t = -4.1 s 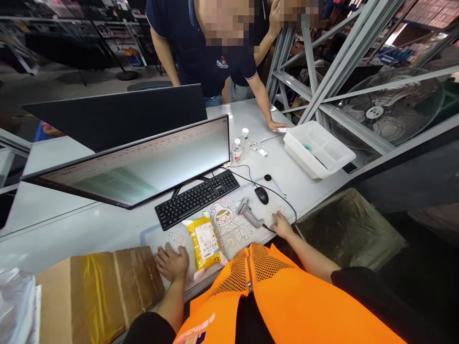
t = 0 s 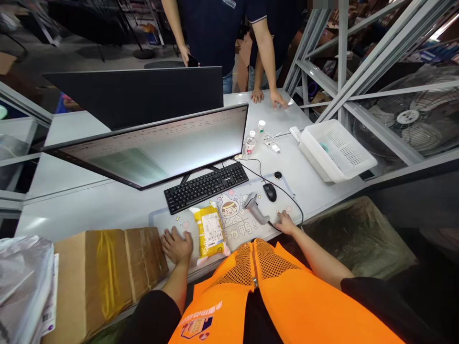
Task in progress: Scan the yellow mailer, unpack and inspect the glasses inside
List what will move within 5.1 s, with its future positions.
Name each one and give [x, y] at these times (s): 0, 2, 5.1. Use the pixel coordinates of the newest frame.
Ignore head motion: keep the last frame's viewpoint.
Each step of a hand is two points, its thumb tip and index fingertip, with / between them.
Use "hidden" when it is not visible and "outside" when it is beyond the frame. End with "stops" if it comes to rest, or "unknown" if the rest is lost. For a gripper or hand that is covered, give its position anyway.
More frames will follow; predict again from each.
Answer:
right hand: [271, 223]/[276, 213] [272, 224]/[278, 213] [269, 174]/[270, 167]

